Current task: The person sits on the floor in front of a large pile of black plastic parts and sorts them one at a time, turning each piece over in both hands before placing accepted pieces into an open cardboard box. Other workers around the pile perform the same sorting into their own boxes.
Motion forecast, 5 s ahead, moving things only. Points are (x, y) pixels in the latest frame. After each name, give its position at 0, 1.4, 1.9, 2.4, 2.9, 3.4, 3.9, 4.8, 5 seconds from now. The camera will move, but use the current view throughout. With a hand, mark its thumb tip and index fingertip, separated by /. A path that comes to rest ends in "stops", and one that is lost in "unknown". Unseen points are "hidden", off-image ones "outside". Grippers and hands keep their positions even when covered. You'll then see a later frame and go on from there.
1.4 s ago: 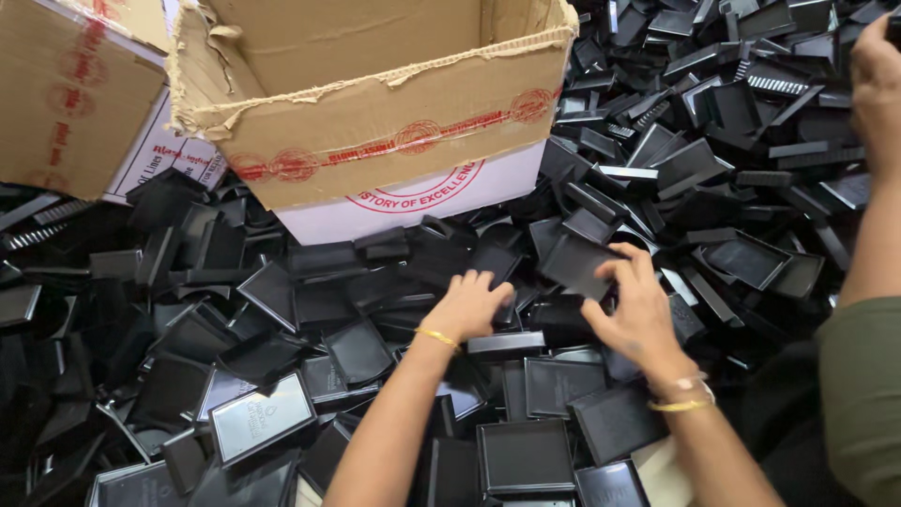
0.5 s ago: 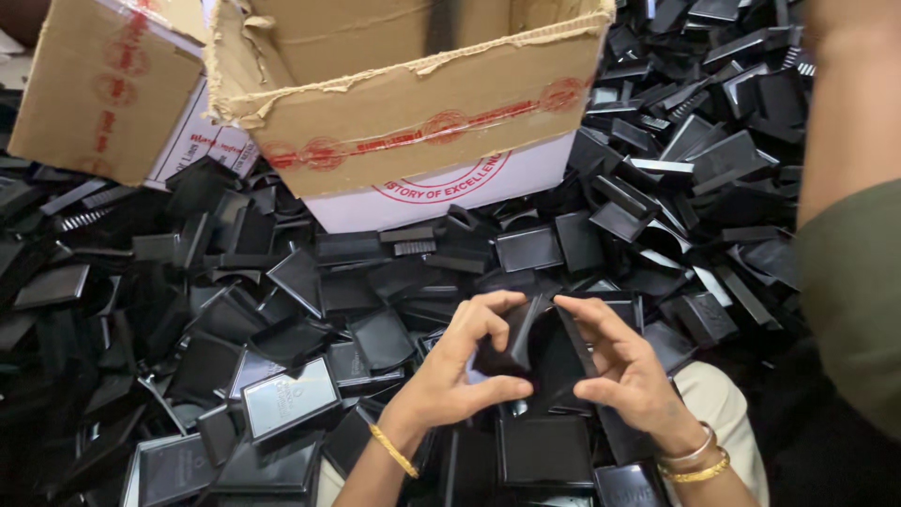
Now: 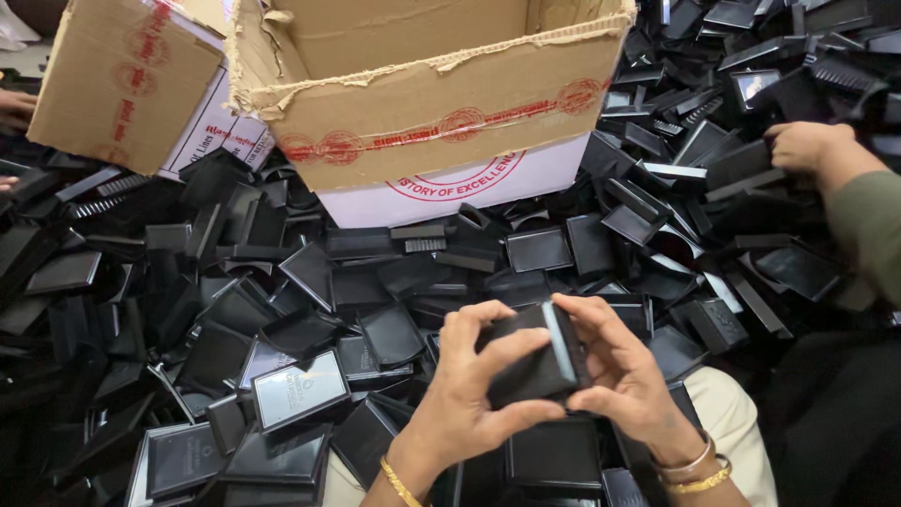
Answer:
black plastic tray: (624, 313) (653, 313) (595, 348) (607, 343) (590, 297) hidden hidden hidden hidden
black ribbed plastic lid: hidden (536, 322) (570, 347) (561, 350) (587, 313) hidden hidden hidden hidden
black plastic tray: hidden hidden hidden hidden hidden (619, 303) (708, 292) (736, 324) (651, 332)
left hand: (559, 419)/(541, 336) (530, 302)/(530, 291) (585, 329)/(549, 294) (585, 404)/(575, 330) (544, 324)/(550, 279) (550, 295)/(549, 272) (580, 322)/(578, 297) (631, 390)/(631, 319) (630, 398)/(617, 306)
right hand: (565, 402)/(557, 297) (660, 344)/(676, 304) (607, 374)/(596, 290) (594, 399)/(593, 290) (604, 328)/(617, 281) (630, 332)/(639, 307) (714, 315)/(779, 251) (778, 333)/(798, 258) (682, 370)/(679, 274)

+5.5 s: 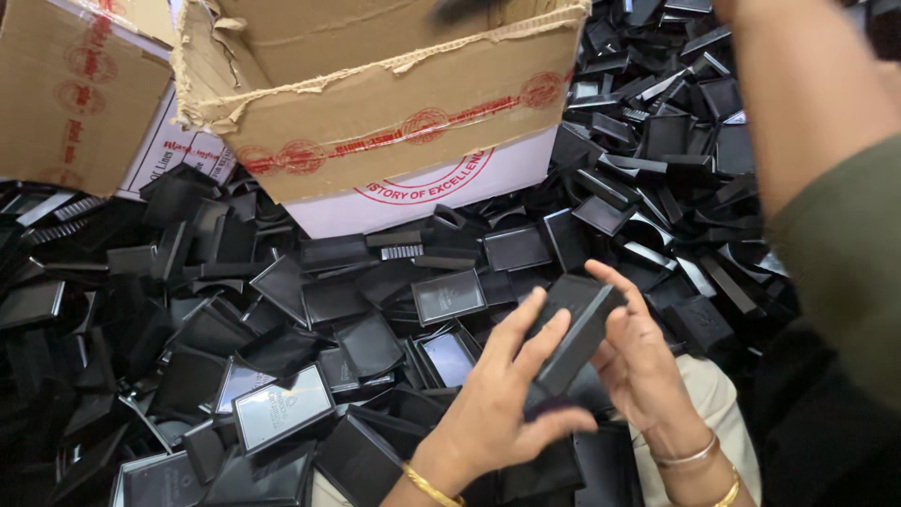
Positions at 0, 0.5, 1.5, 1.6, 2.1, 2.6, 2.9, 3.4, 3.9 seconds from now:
black plastic tray: (580, 342) (471, 38) hidden hidden hidden hidden hidden hidden hidden
black plastic lid: (562, 330) (463, 30) hidden hidden hidden hidden hidden hidden hidden
black plastic tray: hidden hidden (681, 311) (687, 318) (599, 338) (576, 320) (582, 282) hidden hidden
black ribbed plastic lid: hidden hidden hidden (587, 291) (578, 335) (579, 332) (578, 294) hidden hidden
left hand: (573, 421)/(551, 324) (440, 80)/outside (598, 379)/(604, 339) (568, 318)/(572, 294) (590, 388)/(591, 343) (530, 361)/(522, 314) (509, 287)/(531, 255) (565, 389)/(555, 340) (533, 450)/(530, 383)
right hand: (617, 323)/(593, 266) (512, 314)/(528, 271) (732, 322)/(691, 257) (733, 306)/(688, 265) (619, 351)/(601, 280) (604, 341)/(600, 282) (596, 330)/(611, 278) (636, 391)/(608, 341) (618, 375)/(624, 296)

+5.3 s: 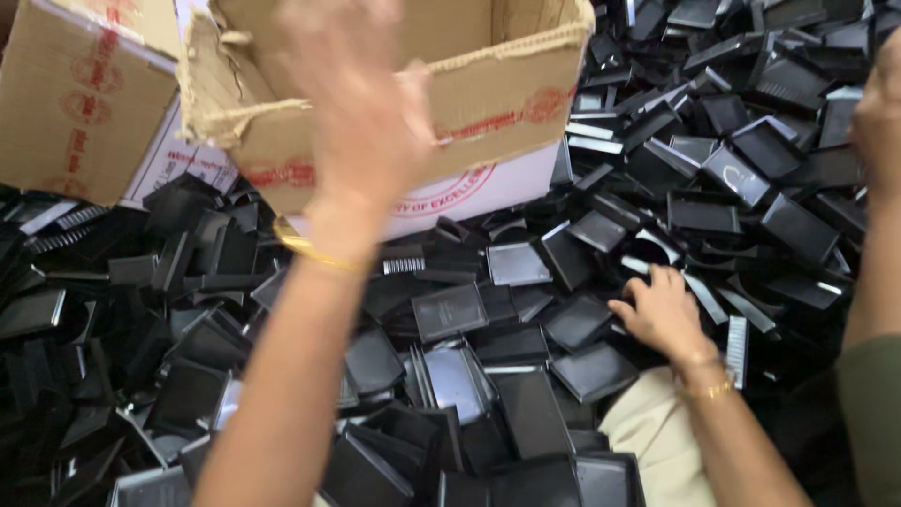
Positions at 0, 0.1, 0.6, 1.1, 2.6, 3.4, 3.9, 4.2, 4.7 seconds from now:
black plastic tray: hidden hidden (660, 295) (672, 331) (563, 355) hidden hidden hidden hidden
black ribbed plastic lid: hidden hidden hidden (594, 235) (562, 366) hidden hidden hidden hidden
black plastic lid with logo: (450, 311) (450, 311) (450, 311) (450, 311) (450, 311) (475, 302) (529, 374) (539, 370) hidden
black plastic tray: hidden hidden hidden hidden (694, 327) (680, 321) (566, 360) (557, 387) hidden
left hand: (411, 86)/(389, 11) (490, 173)/(499, 157) (568, 299)/(579, 233) (571, 314)/(587, 281) (532, 396)/(542, 338) (476, 328)/(468, 271) (550, 414)/(526, 341) (560, 453)/(532, 364) (434, 219)/(446, 175)
right hand: (612, 303)/(631, 284) (617, 305)/(625, 295) (658, 306)/(699, 261) (688, 333)/(716, 283) (582, 366)/(580, 324) (668, 343)/(698, 313) (547, 432)/(553, 322) (549, 411)/(573, 311) (548, 297)/(566, 250)

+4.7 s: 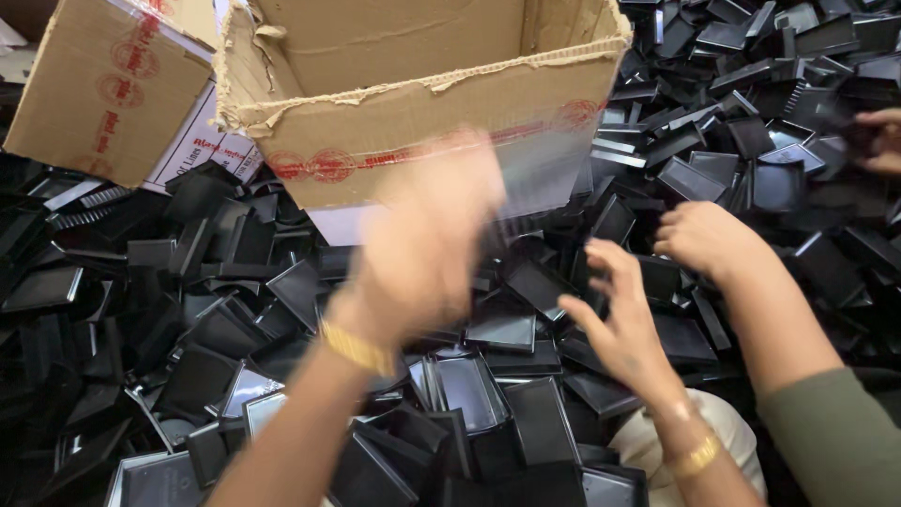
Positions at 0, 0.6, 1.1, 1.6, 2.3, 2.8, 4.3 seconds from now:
black plastic tray: hidden (596, 328) (603, 345) (559, 373) (549, 409) (535, 408) hidden
black ribbed plastic lid: (419, 267) (419, 267) (419, 267) (462, 255) (521, 386) (519, 395) hidden
left hand: (467, 224)/(486, 181) (441, 262)/(430, 241) (386, 251)/(392, 222) (429, 264)/(433, 241) (497, 449)/(481, 398) (514, 466)/(503, 414) (483, 276)/(481, 238)
right hand: (566, 309)/(586, 263) (604, 345)/(620, 307) (619, 361)/(635, 302) (599, 346)/(577, 312) (575, 380)/(563, 312) (572, 369)/(550, 319) (596, 317)/(618, 311)

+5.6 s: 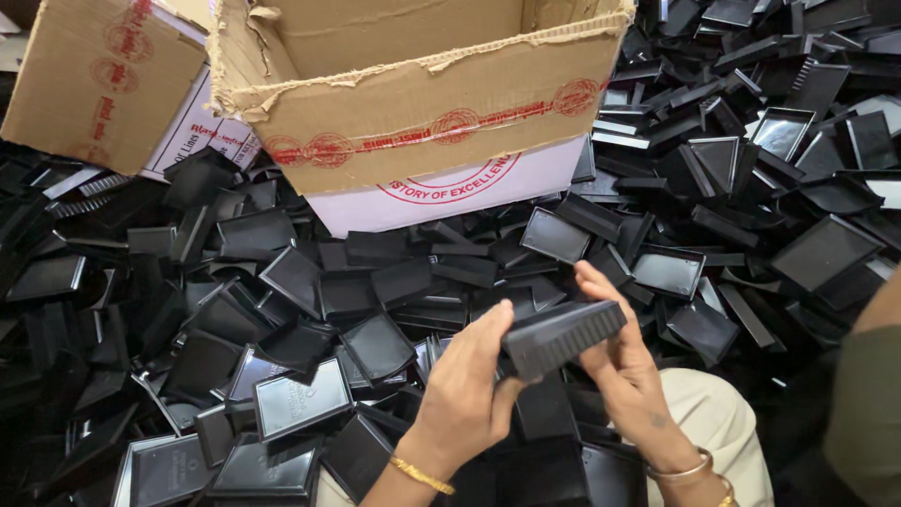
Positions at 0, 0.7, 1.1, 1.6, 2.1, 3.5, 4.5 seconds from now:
black plastic tray: hidden hidden (554, 485) (691, 415) (743, 420) (742, 326) (632, 386)
black ribbed plastic lid: hidden hidden hidden hidden hidden (669, 221) (615, 372)
right hand: (575, 352)/(587, 291) (605, 456)/(582, 397) (645, 503)/(593, 467) (704, 442)/(722, 349) outside/(797, 158) (865, 249)/(790, 216) (729, 336)/(623, 305)

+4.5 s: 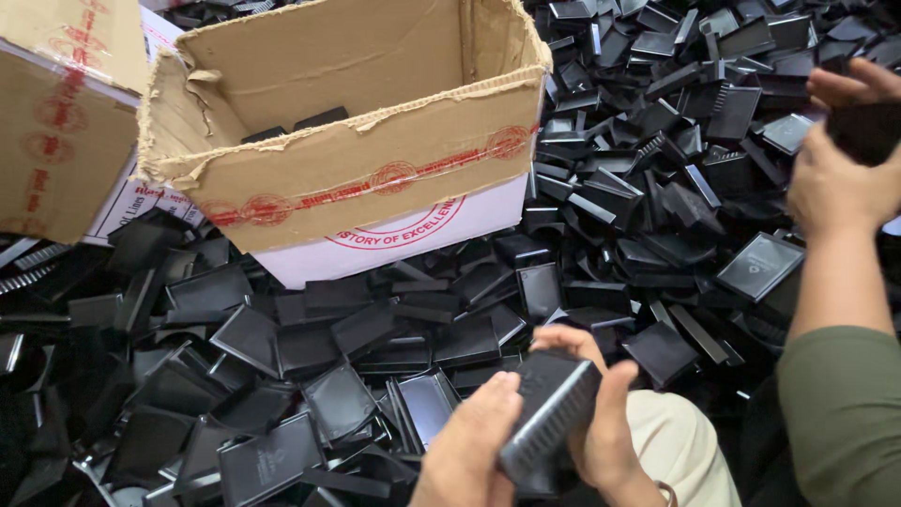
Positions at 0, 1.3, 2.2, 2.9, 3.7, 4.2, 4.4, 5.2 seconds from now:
black ribbed plastic lid: hidden hidden (392, 396) (316, 403) (474, 453) (488, 433) (507, 384) hidden
black plastic tray: hidden hidden hidden (578, 234) (521, 426) (483, 418) (502, 362) hidden
left hand: (512, 450)/(521, 395) (501, 326)/(518, 256) (391, 430)/(357, 402) (329, 452)/(301, 409) outside/(471, 446) (447, 455)/(430, 408) (425, 384)/(432, 351) (379, 407)/(390, 367)
right hand: (643, 369)/(555, 343) (640, 184)/(679, 179) (509, 267)/(521, 248) (571, 267)/(585, 249) outside/(509, 364) (513, 454)/(494, 402) (526, 428)/(531, 358) outside/(550, 482)

